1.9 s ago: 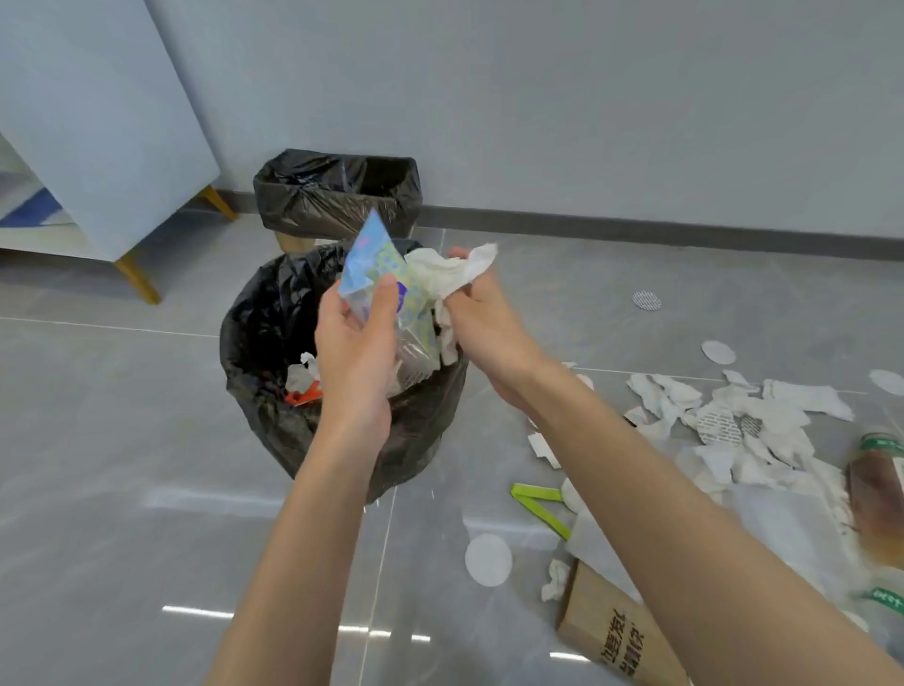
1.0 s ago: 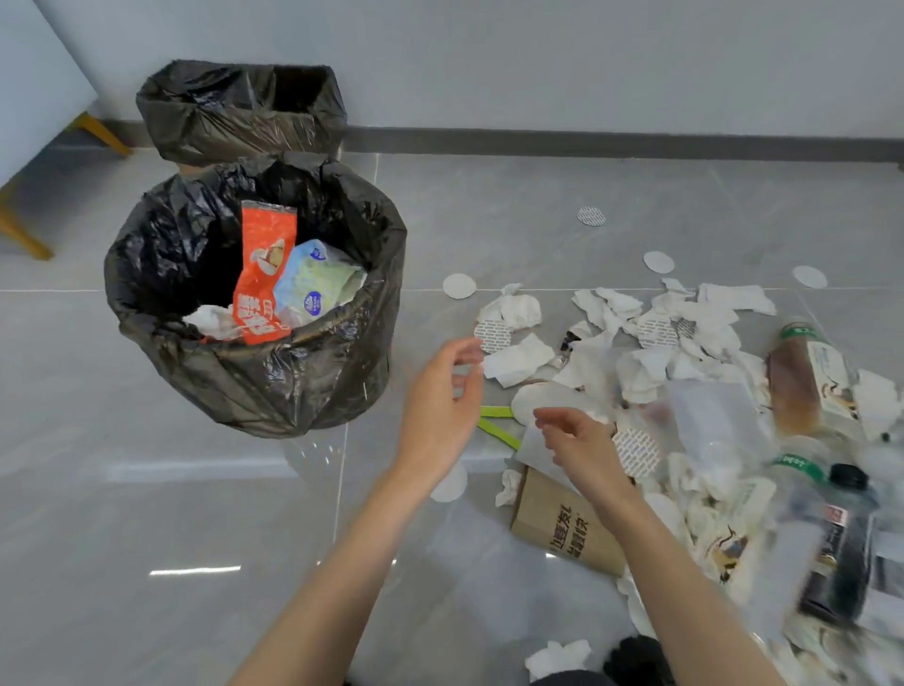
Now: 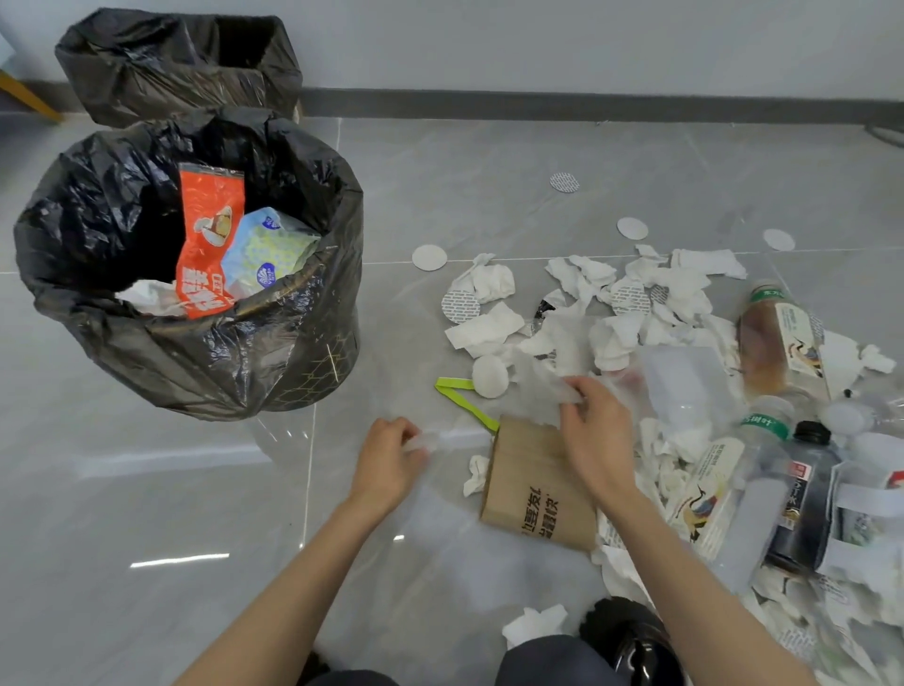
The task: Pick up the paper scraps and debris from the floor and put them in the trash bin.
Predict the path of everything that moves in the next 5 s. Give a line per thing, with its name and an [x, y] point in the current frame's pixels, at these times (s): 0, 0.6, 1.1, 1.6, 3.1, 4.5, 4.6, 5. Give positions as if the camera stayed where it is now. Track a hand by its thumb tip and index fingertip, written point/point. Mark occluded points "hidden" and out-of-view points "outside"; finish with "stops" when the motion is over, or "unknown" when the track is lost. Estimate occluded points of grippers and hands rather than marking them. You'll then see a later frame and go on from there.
plain white round seal: [422, 443] [508, 415] [486, 433] [465, 459] [429, 240] hidden hidden hidden
lime green clip: [463, 397] [447, 385] [443, 434] [438, 486] [480, 249] hidden hidden hidden
translucent plastic sheets with tissue: [544, 388] [586, 376] [576, 387] [584, 395] [599, 234] [252, 226] [275, 229] [298, 260]
left hand: [424, 446]/[419, 439] [509, 405]/[505, 386] [483, 419]/[477, 410] [469, 445]/[458, 425] [422, 230]/[413, 224] [220, 205]/[223, 151] [265, 223]/[280, 192] [277, 288]/[297, 273]
right hand: [571, 395]/[553, 384] [605, 379]/[608, 379] [576, 432]/[581, 418] [594, 428]/[594, 424] [602, 260]/[605, 243] [319, 217]/[313, 204] [348, 215]/[338, 180] [350, 238]/[338, 181]

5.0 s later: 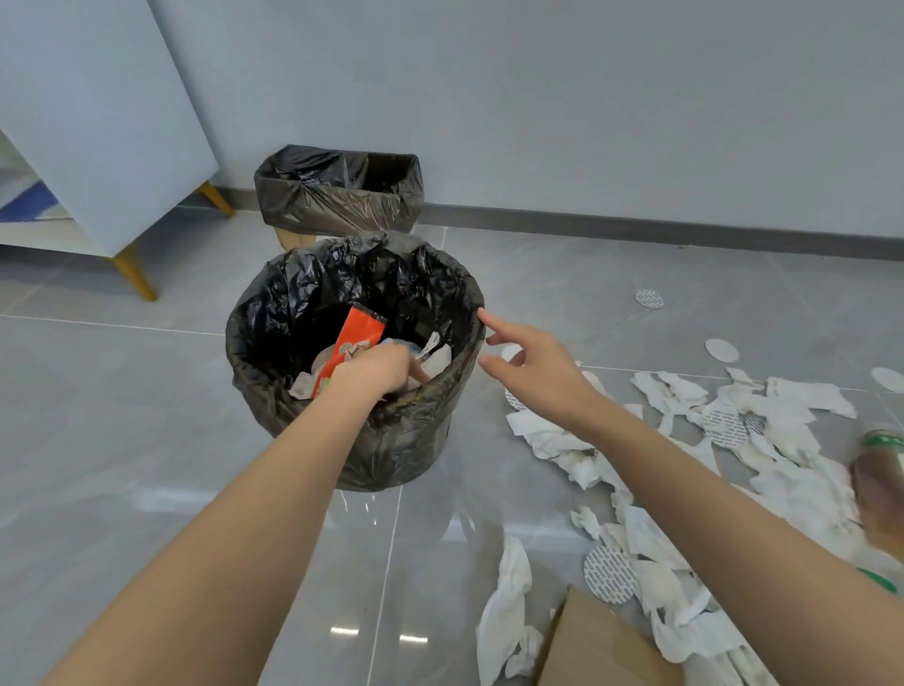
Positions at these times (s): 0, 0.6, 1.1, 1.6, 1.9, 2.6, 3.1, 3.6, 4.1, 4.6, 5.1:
translucent plastic sheets with tissue: [427, 359] [384, 366] [384, 366] [384, 366] [384, 366] [384, 366] [384, 366] [384, 366] [384, 366] hidden hidden
brown cardboard sleeve: [605, 645] [605, 645] outside [653, 619] [719, 556] [661, 535] [636, 537] [601, 284] [353, 302] [347, 345] [347, 345]
long white tissue: [503, 608] [503, 608] [501, 638] [520, 599] [544, 570] [584, 642] [552, 535] [535, 308] [326, 321] [324, 379] [324, 379]
small crumpled tissue scrap: [524, 652] [524, 652] [524, 652] [555, 594] [582, 595] hidden hidden hidden hidden hidden hidden
left hand: [403, 380]/[416, 367] [583, 388]/[600, 346] [521, 640]/[543, 546] [520, 622]/[528, 581] [528, 575]/[545, 554] [596, 668]/[599, 612] [571, 545]/[573, 537] [553, 312]/[561, 287] [353, 319]/[318, 302] [461, 305]/[464, 265] [620, 626]/[625, 553]
right hand: [481, 350]/[476, 302] [611, 525]/[601, 497] outside/[598, 600] [669, 597]/[664, 575] [759, 557]/[749, 546] [694, 535]/[704, 538] [679, 530]/[694, 517] [660, 308]/[674, 283] [404, 316]/[381, 298] [550, 343]/[529, 317] [678, 616]/[678, 560]

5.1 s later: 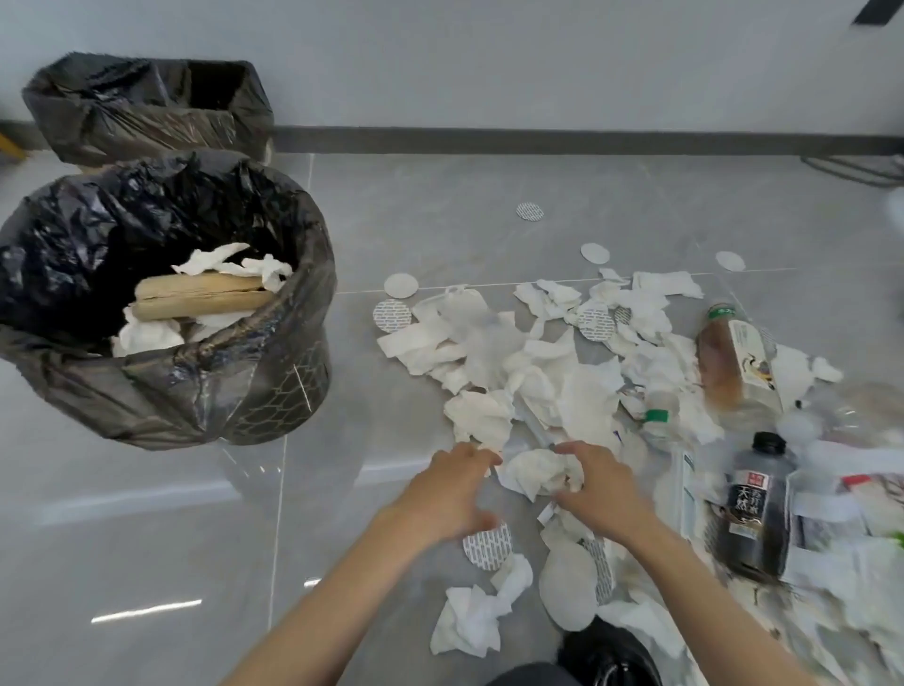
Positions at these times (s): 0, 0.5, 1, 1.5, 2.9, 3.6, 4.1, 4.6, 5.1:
crumpled white tissue: [469, 621] [510, 584] [441, 510] [419, 446] [439, 301] [128, 235] [131, 327] [131, 327] hidden
clear wrapper with printed seal and paper: hidden [548, 510] [537, 442] [478, 490] [519, 344] [255, 284] [193, 278] stops
left hand: [499, 513]/[503, 450] [501, 596]/[527, 545] [445, 514]/[439, 462] [416, 431]/[406, 409] [446, 290]/[433, 290] [150, 242]/[99, 210] [301, 218]/[296, 179] [467, 364]/[468, 330] [466, 376]/[463, 328]
right hand: [552, 493]/[553, 446] [565, 511]/[550, 487] [548, 426]/[551, 421] [495, 480]/[493, 469] [525, 322]/[528, 333] [200, 210]/[237, 163] [412, 265]/[397, 244] [562, 404]/[560, 377] [489, 413]/[516, 362]

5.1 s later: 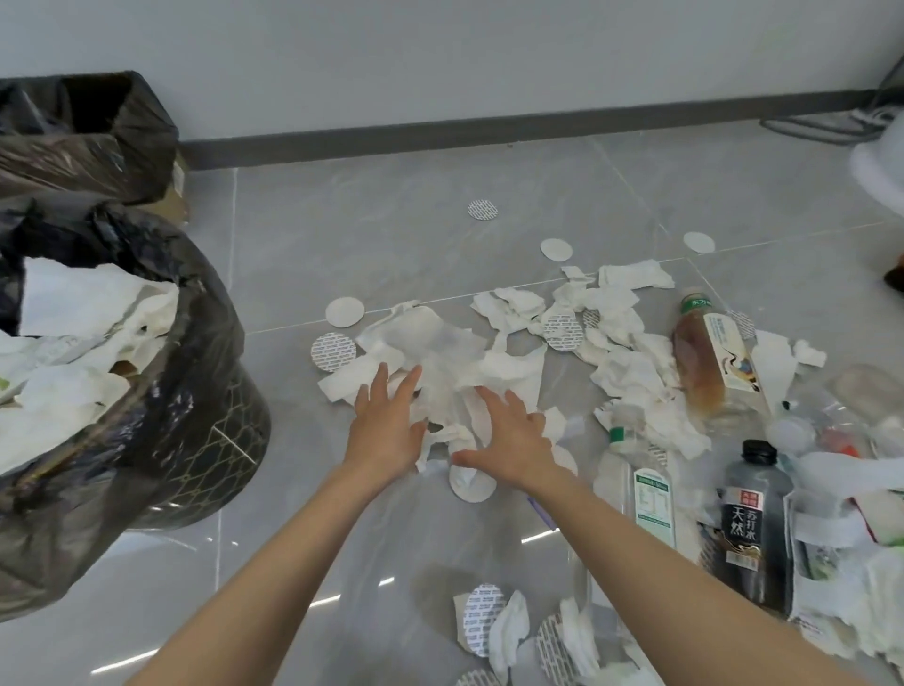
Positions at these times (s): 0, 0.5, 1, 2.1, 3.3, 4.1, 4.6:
bunch of white paper scraps: [452, 375] [451, 389] [473, 390] [15, 289] outside [13, 361] [13, 361]
left hand: [422, 416]/[413, 361] [418, 405]/[404, 363] [395, 401]/[412, 371] outside [118, 284]/[129, 246] [409, 427]/[410, 375] [386, 437]/[381, 412]
right hand: [452, 455]/[478, 389] [491, 422]/[484, 415] [514, 367]/[514, 348] [89, 259]/[89, 236] [288, 295]/[271, 264] [466, 461]/[457, 401] [483, 427]/[492, 432]

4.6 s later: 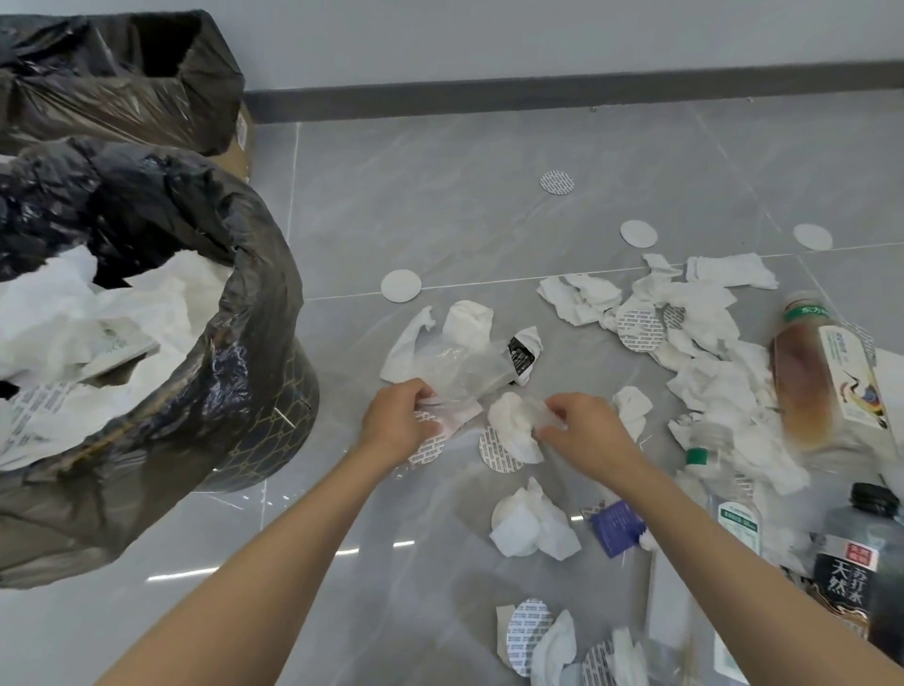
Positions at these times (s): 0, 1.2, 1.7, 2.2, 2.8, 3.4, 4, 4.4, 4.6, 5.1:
clear plastic bag with tissue: [473, 385] [479, 374] [457, 154] [124, 209] [115, 271] stops
printed round seal: hidden [403, 406] [343, 188] [38, 272] [41, 331] stops
printed round seal: [428, 444] [428, 444] [428, 444] [428, 444] [428, 444] [428, 444] [451, 482] [458, 493] [499, 547] [508, 569]
printed round seal: [501, 448] [501, 448] [501, 448] [501, 448] [501, 448] [501, 448] [527, 459] [515, 542] [557, 510] [586, 512]
blue-printed round seal with tissue: [530, 636] [530, 636] [530, 636] [530, 636] [530, 636] [530, 636] [530, 636] [530, 636] [530, 636] [546, 658]
white tissue wad: [534, 522] [534, 522] [534, 522] [534, 522] [534, 522] [534, 522] [534, 522] [532, 514] [597, 541] [617, 557]
left hand: [435, 425]/[432, 397] [412, 407]/[419, 401] [356, 175]/[356, 137] [17, 281]/outside [59, 230]/[90, 110] [450, 433]/[468, 398] [446, 475]/[443, 461] [460, 478]/[453, 470] [514, 535]/[490, 526] outside/[552, 652]
right hand: [543, 429]/[553, 436] [518, 361]/[527, 368] [512, 156]/[512, 165] [39, 139]/[86, 136] [288, 211]/[300, 172] [506, 461]/[503, 423] [534, 448]/[531, 454] [520, 523]/[522, 511] [563, 503]/[575, 490] [588, 508]/[606, 467]

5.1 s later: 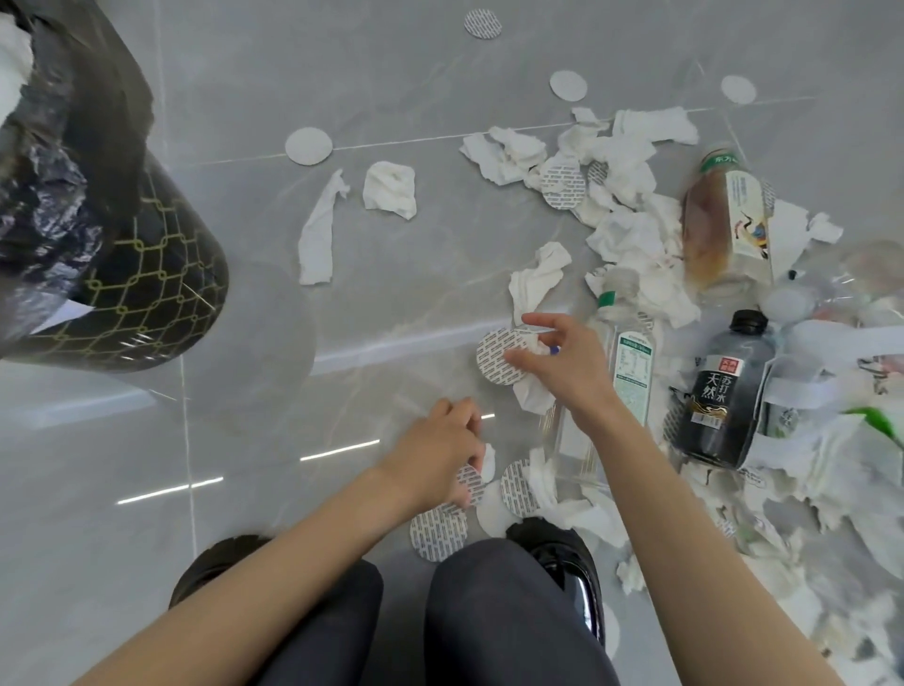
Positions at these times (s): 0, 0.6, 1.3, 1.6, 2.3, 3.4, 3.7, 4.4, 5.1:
printed round seal: [425, 397] [436, 419] [320, 171] outside hidden hidden hidden hidden hidden
printed round seal: [504, 355] [512, 374] [462, 199] outside hidden hidden hidden hidden hidden
blue-printed round seal with tissue: [470, 478] [445, 409] [384, 205] outside hidden outside outside hidden hidden
white tissue wad: [533, 392] [541, 411] [466, 263] outside hidden outside stops
small purple packet: [536, 359] [539, 354] [433, 234] [345, 200] [26, 77] stops
narrow white tissue strip: [319, 231] [319, 231] [319, 231] [319, 231] [319, 231] [328, 182] [331, 214] [339, 175] [366, 175]
folded white tissue scrap: [390, 190] [390, 190] [390, 190] [390, 190] [390, 190] [386, 188] [400, 227] [483, 156] [472, 192]
left hand: [477, 501]/[474, 471] [451, 435]/[443, 411] [389, 181]/[362, 152] outside outside [315, 245]/[336, 186] [328, 235]/[344, 190] [336, 153]/[331, 157] [351, 157]/[339, 156]
right hand: [505, 349]/[523, 314] [510, 380]/[541, 333] [453, 201]/[486, 182] outside outside [407, 209]/[388, 166] [404, 217]/[391, 178] [485, 128]/[483, 127] [482, 185]/[478, 176]

